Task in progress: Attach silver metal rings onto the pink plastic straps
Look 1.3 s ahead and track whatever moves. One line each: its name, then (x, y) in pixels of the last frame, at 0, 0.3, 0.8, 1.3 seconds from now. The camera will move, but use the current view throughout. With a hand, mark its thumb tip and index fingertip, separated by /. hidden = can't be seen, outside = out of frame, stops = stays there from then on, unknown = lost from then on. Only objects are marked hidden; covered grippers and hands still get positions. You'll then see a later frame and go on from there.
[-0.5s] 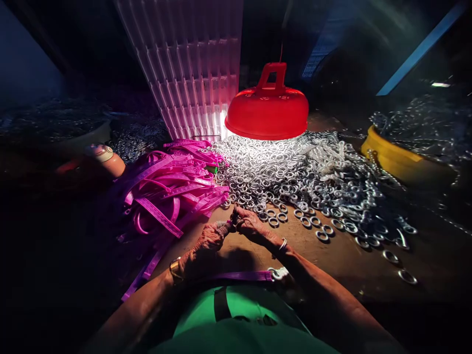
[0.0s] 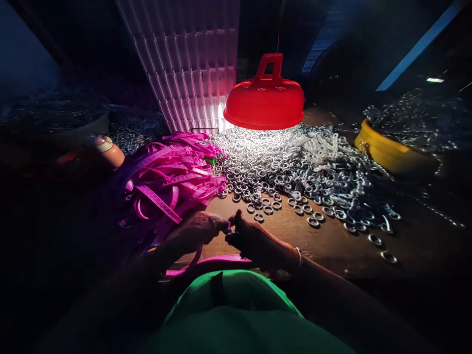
pink plastic strap: (198, 256) (238, 260) (234, 264) (248, 258)
silver metal ring: (230, 226) (240, 254) (253, 252) (265, 250)
left hand: (232, 223)/(222, 231) (238, 256)/(222, 270) (238, 255)/(229, 266) (248, 252)/(245, 255)
right hand: (230, 237)/(227, 227) (235, 276)/(234, 258) (235, 264)/(240, 264) (260, 212)/(259, 209)

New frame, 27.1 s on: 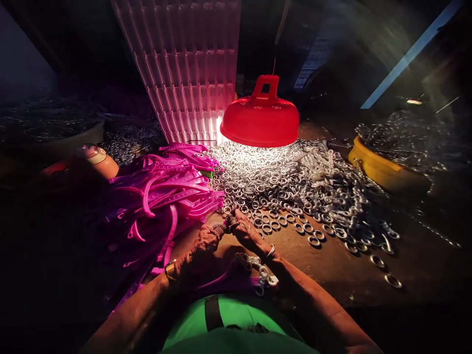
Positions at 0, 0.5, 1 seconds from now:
pink plastic strap: (221, 227) (231, 265) (231, 271)
right hand: (230, 218)/(229, 222) (236, 277)/(233, 270) (234, 295)/(237, 295)

